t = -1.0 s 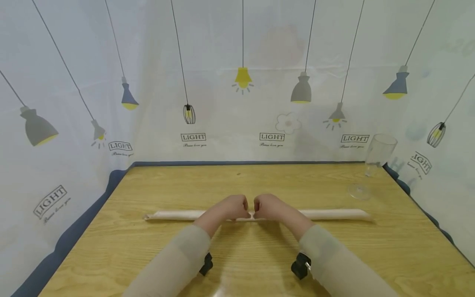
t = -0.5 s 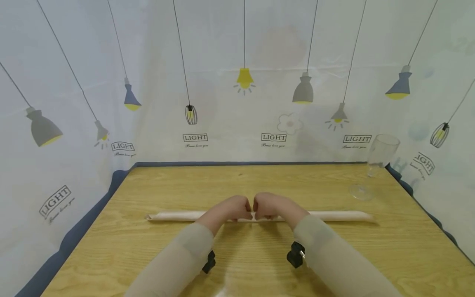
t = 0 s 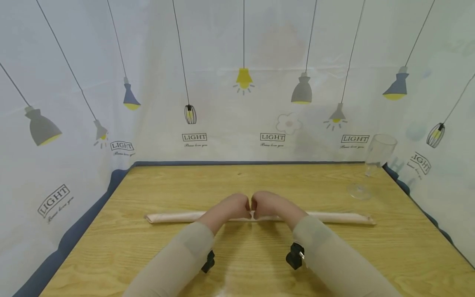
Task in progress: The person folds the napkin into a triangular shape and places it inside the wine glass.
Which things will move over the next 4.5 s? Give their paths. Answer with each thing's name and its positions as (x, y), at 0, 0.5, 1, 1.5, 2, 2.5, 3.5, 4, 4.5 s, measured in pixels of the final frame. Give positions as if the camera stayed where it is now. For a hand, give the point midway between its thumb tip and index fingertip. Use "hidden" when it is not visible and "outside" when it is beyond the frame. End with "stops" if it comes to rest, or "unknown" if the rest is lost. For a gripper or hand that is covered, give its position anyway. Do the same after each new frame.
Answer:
beige cloth napkin: (252, 215) (251, 198) (251, 177) (252, 162) (251, 148) (248, 136) (252, 142) (253, 152) (255, 153)
left hand: (249, 212) (248, 198) (247, 181) (246, 160) (246, 147) (240, 136) (238, 128) (244, 133) (243, 134)
right hand: (255, 209) (251, 197) (253, 177) (254, 163) (256, 153) (254, 142) (251, 164) stops

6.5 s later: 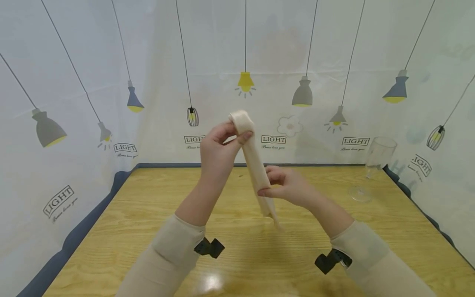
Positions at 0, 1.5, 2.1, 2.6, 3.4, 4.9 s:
beige cloth napkin: (254, 158) (219, 159) (226, 162) (227, 163) (224, 166) (218, 165)
clear wine glass: (376, 164) (376, 164) (375, 164) (372, 165) (329, 176) (270, 190)
left hand: (248, 132) (208, 128) (215, 133) (218, 136) (220, 140) (214, 142)
right hand: (257, 188) (362, 166) (373, 155) (370, 154) (324, 170) (269, 179)

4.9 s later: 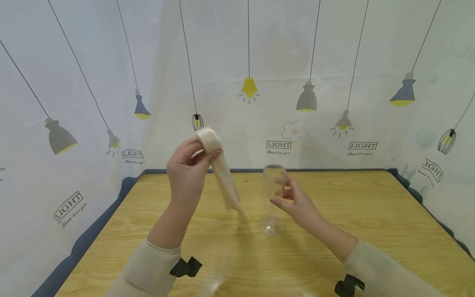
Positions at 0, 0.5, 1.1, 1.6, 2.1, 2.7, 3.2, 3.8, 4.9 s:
beige cloth napkin: (222, 170) (230, 163) (262, 175) (260, 165) (270, 149) (310, 116) (312, 108) (305, 104) (288, 118)
clear wine glass: (273, 195) (268, 206) (268, 206) (268, 206) (268, 206) (268, 206) (267, 194) (267, 194) (268, 198)
left hand: (217, 148) (235, 155) (258, 181) (267, 193) (263, 190) (261, 165) (275, 171) (279, 178) (277, 179)
right hand: (273, 184) (283, 160) (261, 162) (268, 162) (273, 162) (287, 143) (284, 138) (276, 142) (268, 151)

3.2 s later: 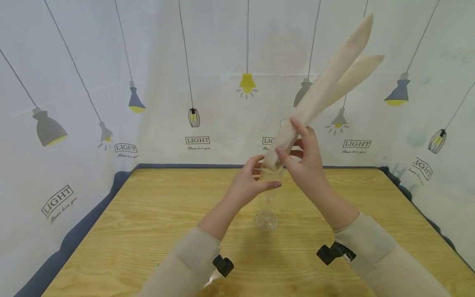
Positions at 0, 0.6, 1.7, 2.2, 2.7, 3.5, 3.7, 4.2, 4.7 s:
beige cloth napkin: (312, 106) (305, 101) (287, 115) (280, 112) (280, 110) (273, 108) (272, 108) (270, 115) (268, 121)
clear wine glass: (269, 191) (268, 190) (269, 195) (268, 195) (268, 186) (267, 181) stops
left hand: (272, 167) (276, 174) (274, 176) (276, 177) (273, 170) (271, 165) stops
right hand: (282, 135) (275, 139) (266, 147) (264, 139) (267, 137) (265, 133) (265, 136) (265, 142) (264, 146)

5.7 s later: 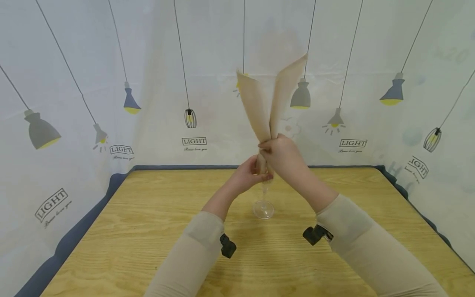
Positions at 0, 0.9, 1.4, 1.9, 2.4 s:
clear wine glass: (265, 183) (265, 181) (266, 178) (265, 174) (264, 173)
left hand: (269, 166) (270, 162) (270, 157) (266, 153) (260, 150)
right hand: (259, 150) (260, 150) (261, 147) (263, 133) (291, 117)

